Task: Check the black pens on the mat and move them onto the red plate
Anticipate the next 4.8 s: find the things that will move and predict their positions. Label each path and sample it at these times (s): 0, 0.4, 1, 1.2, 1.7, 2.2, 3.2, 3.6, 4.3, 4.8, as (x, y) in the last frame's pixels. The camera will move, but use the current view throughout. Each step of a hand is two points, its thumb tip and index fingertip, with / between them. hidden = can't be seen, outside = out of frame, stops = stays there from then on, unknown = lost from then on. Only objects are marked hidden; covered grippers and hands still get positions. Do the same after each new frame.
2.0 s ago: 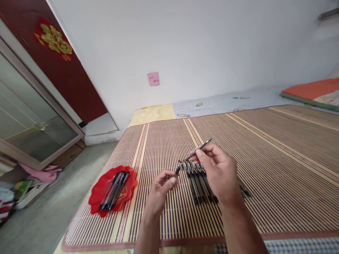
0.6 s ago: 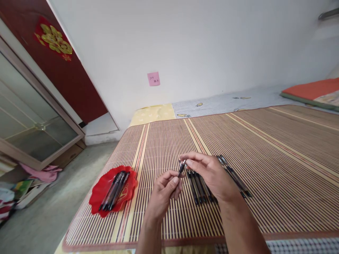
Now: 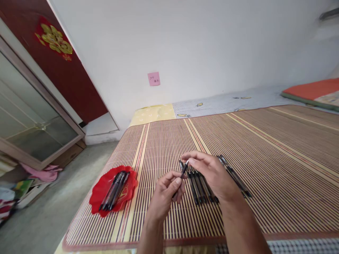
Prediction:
black pen: (181, 179) (183, 178) (183, 178) (183, 178) (183, 178) (173, 175) (159, 169) (167, 170) (176, 173) (174, 175)
clear and black pen cap: (181, 165) (181, 165) (181, 165) (181, 165) (181, 165) (177, 171) (173, 178) (186, 157) (188, 158) (179, 166)
left hand: (182, 177)/(186, 178) (183, 178)/(187, 180) (184, 178)/(188, 179) (184, 177)/(188, 179) (186, 179)/(186, 179) (176, 175)/(174, 177) (158, 168)/(162, 172) (168, 172)/(168, 175) (178, 176)/(177, 177) (175, 174)/(176, 181)
right hand: (188, 158)/(181, 158) (187, 156)/(185, 160) (187, 159)/(188, 163) (190, 158)/(184, 159) (185, 161)/(187, 164) (184, 156)/(182, 162) (176, 179)/(172, 177) (182, 158)/(184, 156) (188, 152)/(189, 151) (179, 160)/(179, 159)

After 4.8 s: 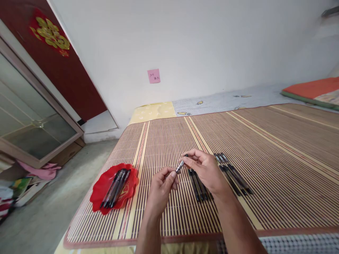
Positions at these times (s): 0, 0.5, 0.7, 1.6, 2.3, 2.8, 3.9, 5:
black pen: (176, 172) (176, 173) (171, 168) (113, 188) hidden hidden hidden hidden
black pen: (194, 184) (194, 184) (194, 184) (194, 184) (194, 184) (194, 181) (183, 183) (152, 168)
clear and black pen cap: (182, 163) (182, 163) (175, 160) hidden hidden hidden hidden hidden
left hand: (177, 171)/(178, 178) (179, 172)/(179, 176) (171, 170)/(172, 174) (113, 185)/(112, 186) (133, 169)/(131, 168) (190, 179)/(185, 175) (178, 183)/(177, 175) (161, 166)/(159, 174)
right hand: (182, 157)/(181, 157) (180, 157)/(182, 160) (186, 152)/(183, 151) (194, 152)/(192, 152) (202, 147)/(199, 147) (220, 142)/(214, 143) (227, 140)/(219, 142) (182, 183)/(182, 184)

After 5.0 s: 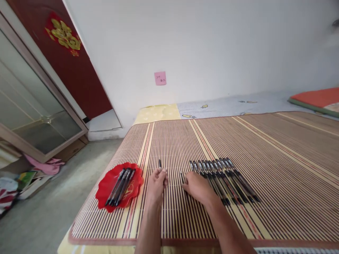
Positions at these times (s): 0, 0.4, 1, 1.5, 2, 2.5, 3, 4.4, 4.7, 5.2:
black pen: (160, 168) (162, 169) (168, 167) (168, 167) (168, 167) (177, 179) (181, 179) (183, 181) (186, 182) (187, 182)
thin pen refill: (184, 183) (182, 183) (175, 172) (175, 179) (178, 181) (206, 156) (204, 157) hidden hidden hidden
left hand: (167, 167)/(165, 174) (172, 169)/(169, 176) (176, 171)/(174, 174) (178, 172)/(177, 173) (181, 175)/(180, 178) (178, 171)/(186, 175) (182, 174)/(189, 177) (185, 177)/(190, 177) (188, 178)/(193, 179) (189, 178)/(193, 179)
right hand: (186, 186)/(187, 187) (185, 188)/(186, 187) (176, 176)/(179, 180) (183, 161)/(180, 160) (180, 166)/(179, 168) (221, 147)/(218, 147) (216, 149)/(213, 147) (193, 161)/(185, 158) (190, 162)/(188, 164) (191, 161)/(189, 162)

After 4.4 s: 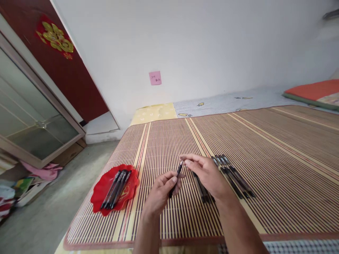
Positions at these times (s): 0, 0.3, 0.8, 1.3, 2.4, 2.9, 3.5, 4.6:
black pen: (175, 181) (178, 182) (179, 182) (179, 182) (173, 178) (162, 175) (163, 175) (178, 175)
clear and black pen cap: hidden hidden hidden hidden hidden hidden (179, 176) (186, 162)
left hand: (178, 176)/(184, 176) (182, 177)/(187, 178) (182, 178)/(186, 178) (184, 179)/(186, 180) (177, 174)/(178, 173) (166, 168)/(166, 167) (167, 168)/(167, 168) (181, 176)/(181, 174)
right hand: (185, 160)/(178, 158) (183, 162)/(181, 163) (184, 161)/(183, 162) (183, 161)/(184, 163) (193, 155)/(185, 154) (194, 173)/(184, 169) (178, 179)/(178, 175) (186, 159)/(182, 157)

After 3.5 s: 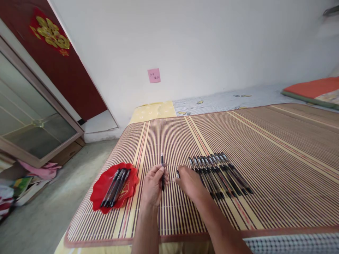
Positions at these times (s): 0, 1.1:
black pen: (163, 173) (177, 173)
clear and black pen cap: (179, 174) (186, 160)
left hand: (167, 166)/(166, 166) (180, 173)/(181, 172)
right hand: (178, 177)/(177, 173) (186, 157)/(182, 155)

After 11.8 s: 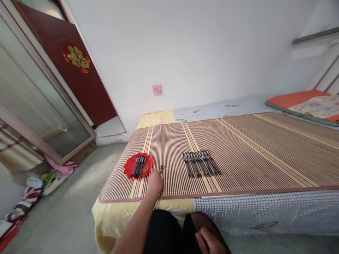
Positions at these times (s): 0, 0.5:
black pen: (160, 171) (159, 185)
left hand: (159, 176)/(160, 173) (160, 183)/(158, 190)

